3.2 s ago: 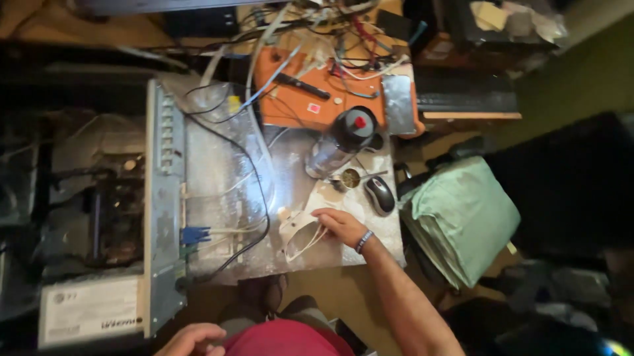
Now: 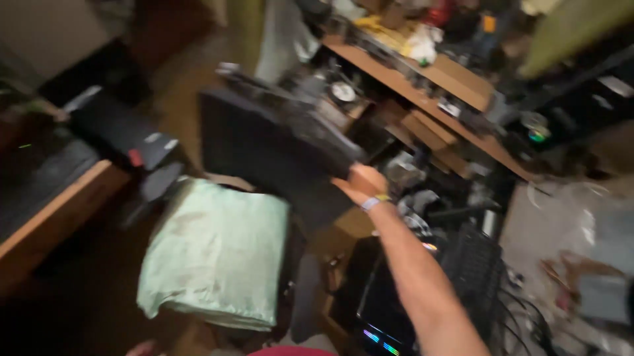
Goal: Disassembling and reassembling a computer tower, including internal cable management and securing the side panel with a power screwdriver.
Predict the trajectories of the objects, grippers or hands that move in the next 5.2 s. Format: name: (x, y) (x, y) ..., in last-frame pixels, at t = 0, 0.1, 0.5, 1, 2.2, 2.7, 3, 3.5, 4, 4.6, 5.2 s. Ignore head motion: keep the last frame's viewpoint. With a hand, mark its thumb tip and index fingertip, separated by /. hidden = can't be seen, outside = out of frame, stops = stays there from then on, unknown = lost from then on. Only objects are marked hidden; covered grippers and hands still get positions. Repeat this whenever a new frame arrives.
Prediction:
black office chair with green cushion: (253, 222) (250, 226) (266, 222) (295, 203) (275, 164) stops
black computer side panel with fan: (94, 71) (94, 71) (94, 71) (94, 71) (94, 71) (94, 71) (95, 80) (86, 39) outside (32, 53) outside
fan lead with white connector: hidden hidden hidden hidden hidden hidden hidden hidden outside (129, 33) (98, 158)
right hand: (331, 182)/(353, 182) (341, 189)/(365, 200) (362, 193)/(382, 182) (394, 175)/(416, 170) unknown

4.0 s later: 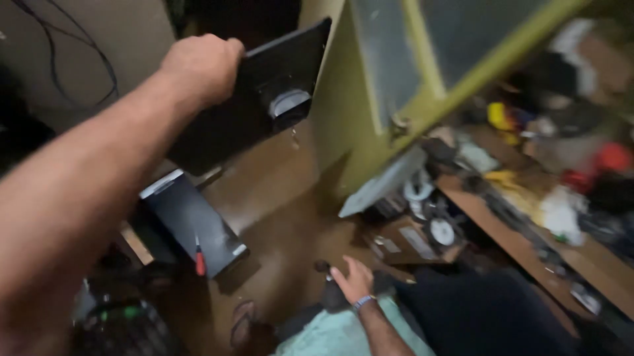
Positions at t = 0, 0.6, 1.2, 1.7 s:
black computer side panel with fan: (243, 109) outside outside hidden
fan lead with white connector: (295, 138) (279, 288) outside hidden
left hand: (222, 71)/(229, 65) outside unknown
right hand: (334, 269)/(343, 258) outside/(414, 320) outside unknown

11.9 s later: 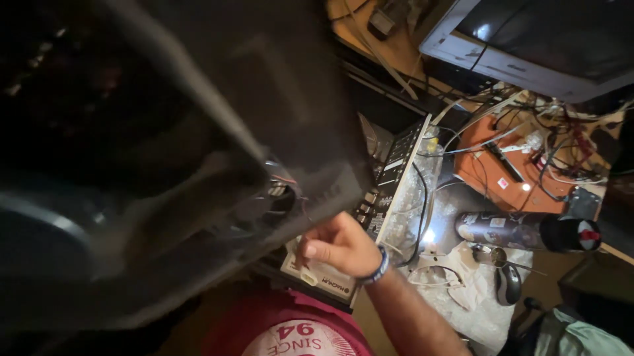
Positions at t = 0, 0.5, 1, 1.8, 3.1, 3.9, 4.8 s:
black computer side panel with fan: (168, 148) (273, 38) (232, 146) (206, 183) (245, 113) (284, 116) (315, 133)
fan lead with white connector: (300, 259) (367, 231) (379, 209) (406, 165) (341, 229) (370, 207) (352, 227)
right hand: (305, 255)/(293, 218) (367, 203)/(364, 196) (396, 119)/(361, 99) (398, 125)/(388, 107) (340, 192)/(331, 197) (376, 171)/(363, 170) (354, 215)/(346, 189)

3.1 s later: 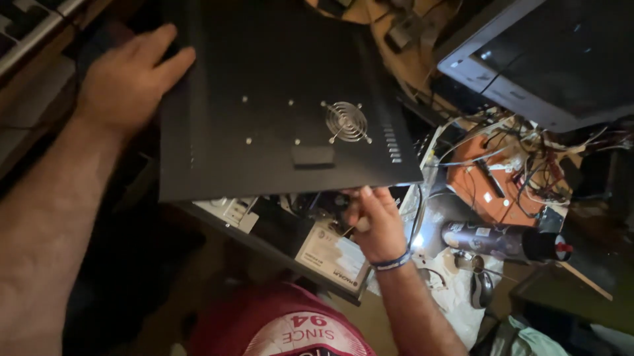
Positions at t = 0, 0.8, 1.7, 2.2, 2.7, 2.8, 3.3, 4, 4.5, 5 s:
black computer side panel with fan: (282, 99) (318, 108) (345, 128) stops
black power supply cable: hidden (288, 202) (288, 202) (288, 202) (288, 202) (288, 202) (288, 202) (289, 204) (303, 210) (302, 209)
fan lead with white connector: (363, 223) (389, 205) (374, 222) (383, 222) (388, 244) (386, 246) (379, 235) (380, 215) (334, 212) (331, 208)
left hand: (167, 67)/(189, 52) (210, 72)/(243, 45) (208, 118)/(205, 141) (233, 251)/(240, 243) (321, 256)/(322, 255) (316, 237)/(313, 233) (280, 179)/(265, 191) (291, 179)/(281, 183) (314, 180)/(294, 185) (308, 194)/(306, 203)
right hand: (365, 188)/(354, 192) (398, 172)/(384, 170) (379, 210)/(369, 185) (386, 214)/(366, 190) (384, 227)/(372, 201) (385, 229)/(372, 204) (380, 230)/(367, 198) (363, 222)/(363, 187) (344, 194)/(334, 185) (346, 190)/(337, 179)

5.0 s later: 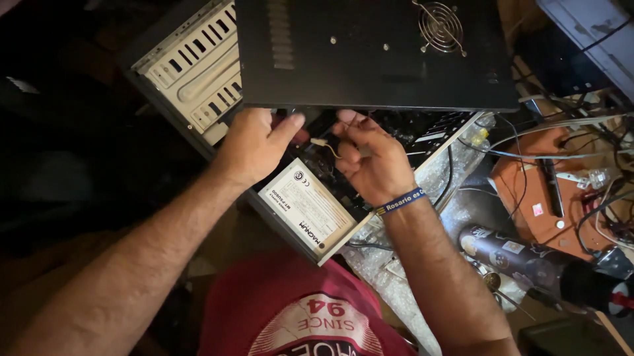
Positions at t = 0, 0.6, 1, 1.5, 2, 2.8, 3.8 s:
black power supply cable: (287, 133) (275, 132) (256, 137) (276, 127) (262, 143) (271, 164) (274, 161)
fan lead with white connector: (325, 145) (319, 147) (309, 151) (303, 155) (310, 163) (308, 151) (303, 155)
left hand: (299, 117)/(295, 130) (296, 147)/(277, 158) (282, 157)/(287, 170) (281, 145)/(289, 119) (248, 131)/(272, 121) (258, 154)/(249, 140) (257, 156)/(276, 148)
right hand: (350, 129)/(343, 113) (342, 119)/(335, 111) (336, 122)/(323, 114) (314, 131)/(301, 119) (346, 120)/(314, 117) (313, 153)/(311, 116) (303, 156)/(307, 121)

